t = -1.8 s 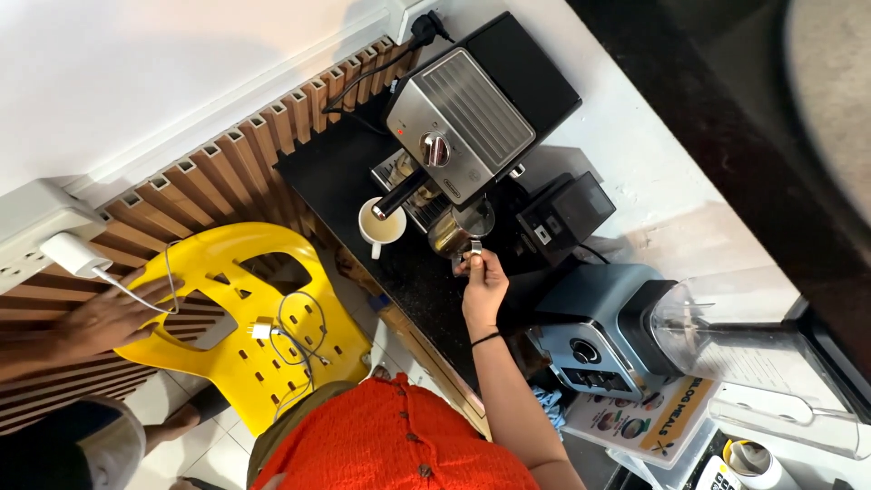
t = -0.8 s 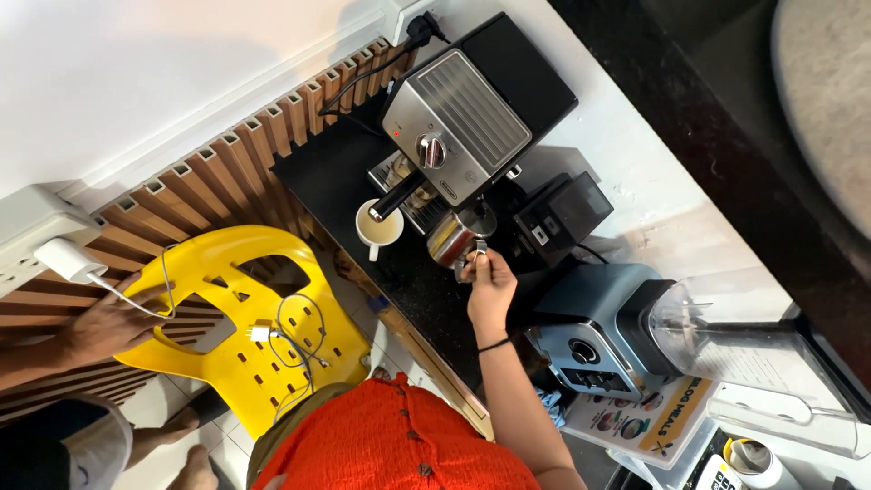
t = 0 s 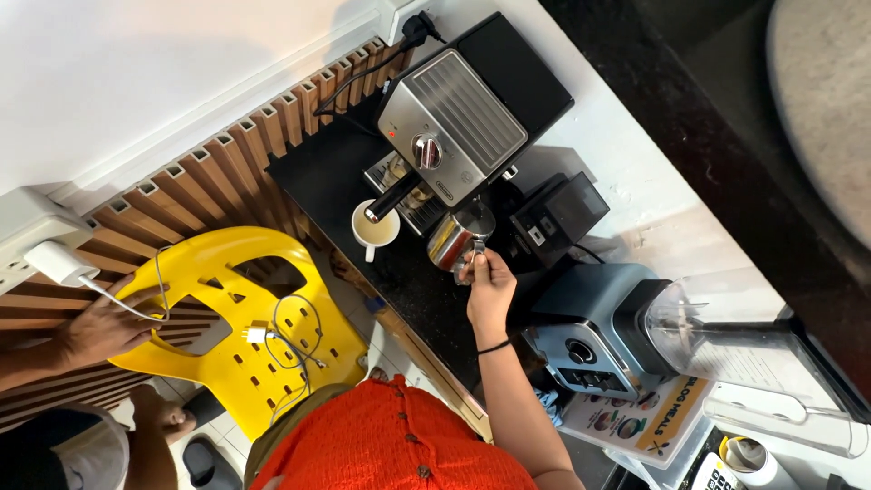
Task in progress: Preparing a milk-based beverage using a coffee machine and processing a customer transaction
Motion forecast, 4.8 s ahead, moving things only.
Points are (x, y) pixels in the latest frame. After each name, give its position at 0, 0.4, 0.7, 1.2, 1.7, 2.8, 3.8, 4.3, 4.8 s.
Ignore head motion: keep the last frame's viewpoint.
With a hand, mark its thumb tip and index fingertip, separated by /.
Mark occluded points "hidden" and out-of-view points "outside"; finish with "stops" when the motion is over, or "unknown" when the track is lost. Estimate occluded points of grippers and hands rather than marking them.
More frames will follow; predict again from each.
left hand: (195, 413)/(148, 391) (203, 411)/(171, 386) (199, 426)/(160, 400) (181, 428)/(168, 431) (177, 435)/(164, 420) (149, 388)/(159, 403) (196, 402)/(162, 396) (194, 401)/(179, 402) (401, 274)/(403, 260)

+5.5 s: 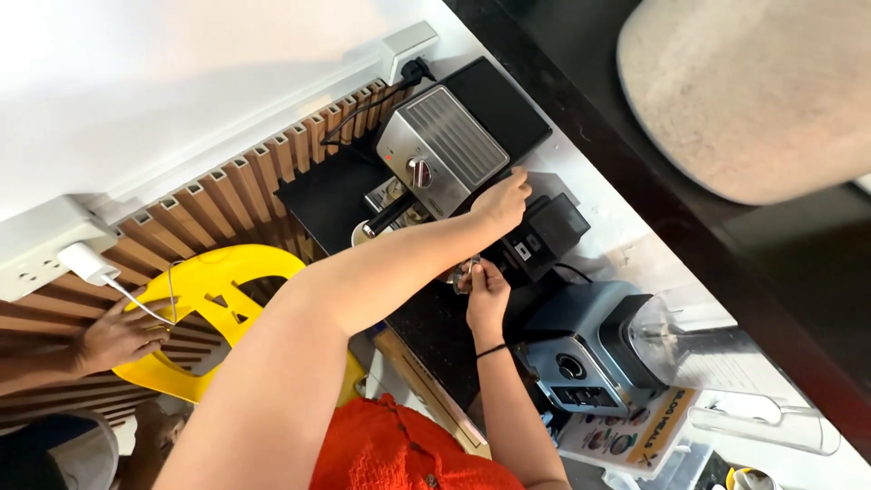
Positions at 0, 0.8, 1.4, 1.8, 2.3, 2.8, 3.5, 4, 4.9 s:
stainless steel milk pitcher: (459, 272) (455, 246) (449, 251) (448, 267) (441, 302) (445, 336) (447, 349) stops
white coffee cup: (365, 234) (365, 234) (375, 241) (373, 245) (379, 271) (389, 312) (396, 327) stops
espresso machine's chrome steam knob: (516, 177) (491, 191) stops
left hand: (493, 208)/(490, 206) (474, 162)/(495, 159) (376, 271)/(365, 270) (359, 265)/(364, 270) (351, 271)/(354, 287) (370, 309)/(364, 323) (381, 326)/(374, 338) stops
right hand: (477, 265)/(467, 264) (477, 260)/(466, 262) (465, 276)/(457, 271) (467, 293)/(455, 293) (479, 307)/(469, 312) (481, 320)/(474, 340) (478, 334)/(476, 354) stops

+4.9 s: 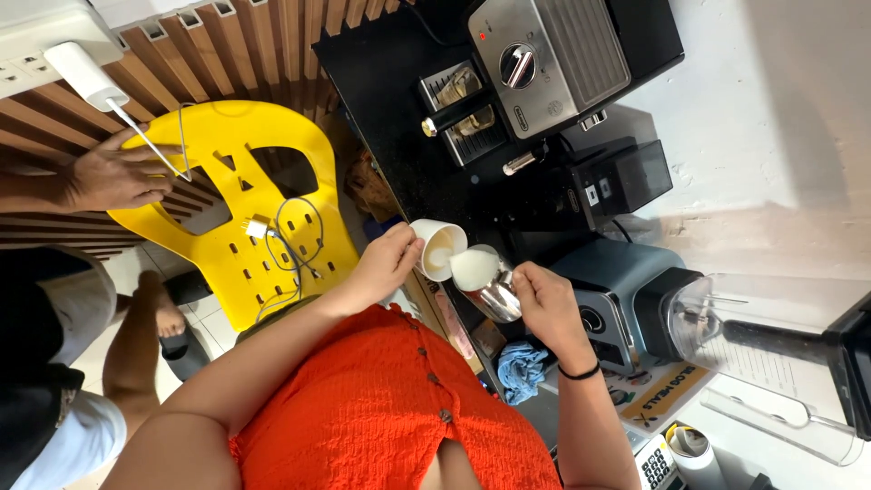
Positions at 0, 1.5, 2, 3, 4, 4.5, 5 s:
stainless steel milk pitcher: (485, 282) (484, 281) (484, 282) (482, 282) (482, 281) (484, 278) (485, 259)
right hand: (519, 275)/(512, 290) (517, 274)/(511, 290) (516, 273)/(510, 289) (513, 271)/(508, 290) (513, 270)/(508, 286) (513, 267)/(508, 282) (510, 248)/(507, 263)

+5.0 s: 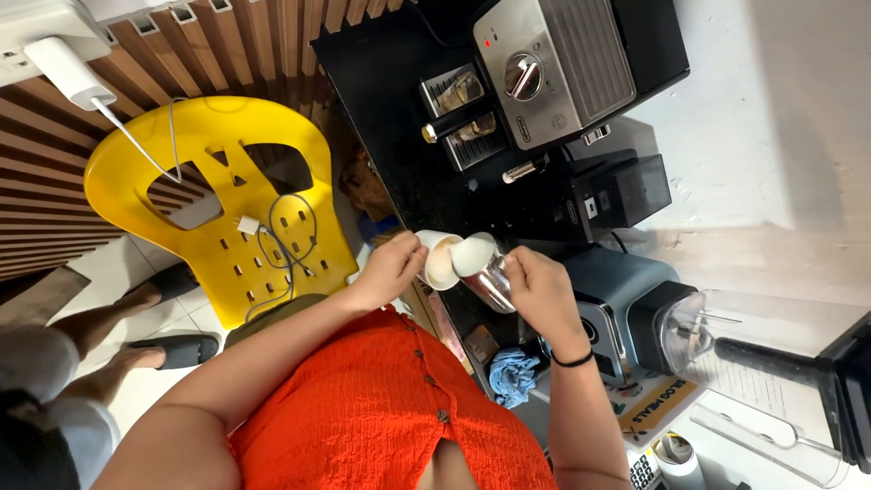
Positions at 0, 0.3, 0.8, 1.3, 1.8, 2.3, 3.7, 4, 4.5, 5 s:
stainless steel milk pitcher: (485, 269) (470, 265) (461, 282) (484, 272) (458, 267) (482, 277) (479, 260) (465, 254) (477, 272) (456, 256)
left hand: (426, 250)/(415, 262) (425, 247)/(414, 260) (421, 243)/(411, 257) (421, 243)/(410, 258) (419, 239)/(409, 255) (417, 236)/(407, 253) (412, 233)/(405, 252) stops
right hand: (510, 260)/(507, 274) (497, 254)/(495, 269) (489, 275)/(491, 292) (507, 263)/(508, 277) (486, 263)/(490, 280) (506, 268)/(509, 282) (504, 249)/(510, 266) (493, 243)/(498, 263) (505, 261)/(509, 277) (488, 246)/(493, 265)

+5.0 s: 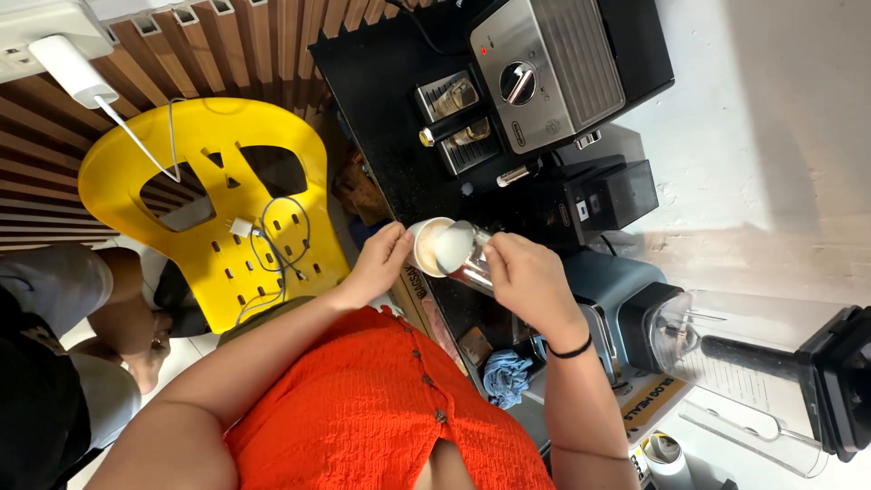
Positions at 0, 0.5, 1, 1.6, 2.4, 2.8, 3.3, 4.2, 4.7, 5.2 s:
stainless steel milk pitcher: (464, 255) (495, 267) (493, 235) (495, 223) (526, 297) stops
white coffee cup: (431, 245) (438, 241) (446, 220) (460, 248) (567, 468) outside outside outside outside outside
left hand: (410, 231)/(402, 254) (410, 227)/(403, 250) (408, 207)/(408, 230) (416, 230)/(415, 252) (554, 426)/(534, 439) outside outside outside outside outside
right hand: (488, 248)/(492, 266) (530, 263)/(523, 278) (507, 263)/(494, 264) (478, 249)/(478, 244) outside outside outside outside outside outside

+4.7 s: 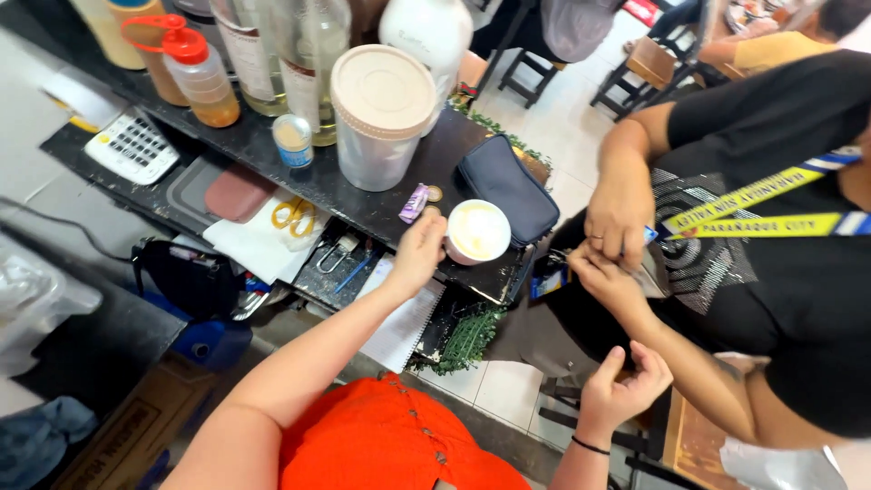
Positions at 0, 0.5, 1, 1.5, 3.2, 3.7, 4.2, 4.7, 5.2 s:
left hand: (443, 222)/(443, 237) (449, 221)/(440, 245) (431, 245)/(431, 231) (340, 307)/(334, 285) (456, 186)/(459, 167) outside (411, 198)/(402, 207) (410, 205)/(404, 199) (399, 212)/(406, 194)
right hand: (625, 351)/(635, 346) (598, 310)/(605, 304) (546, 297)/(554, 288) (547, 321)/(550, 312) unknown

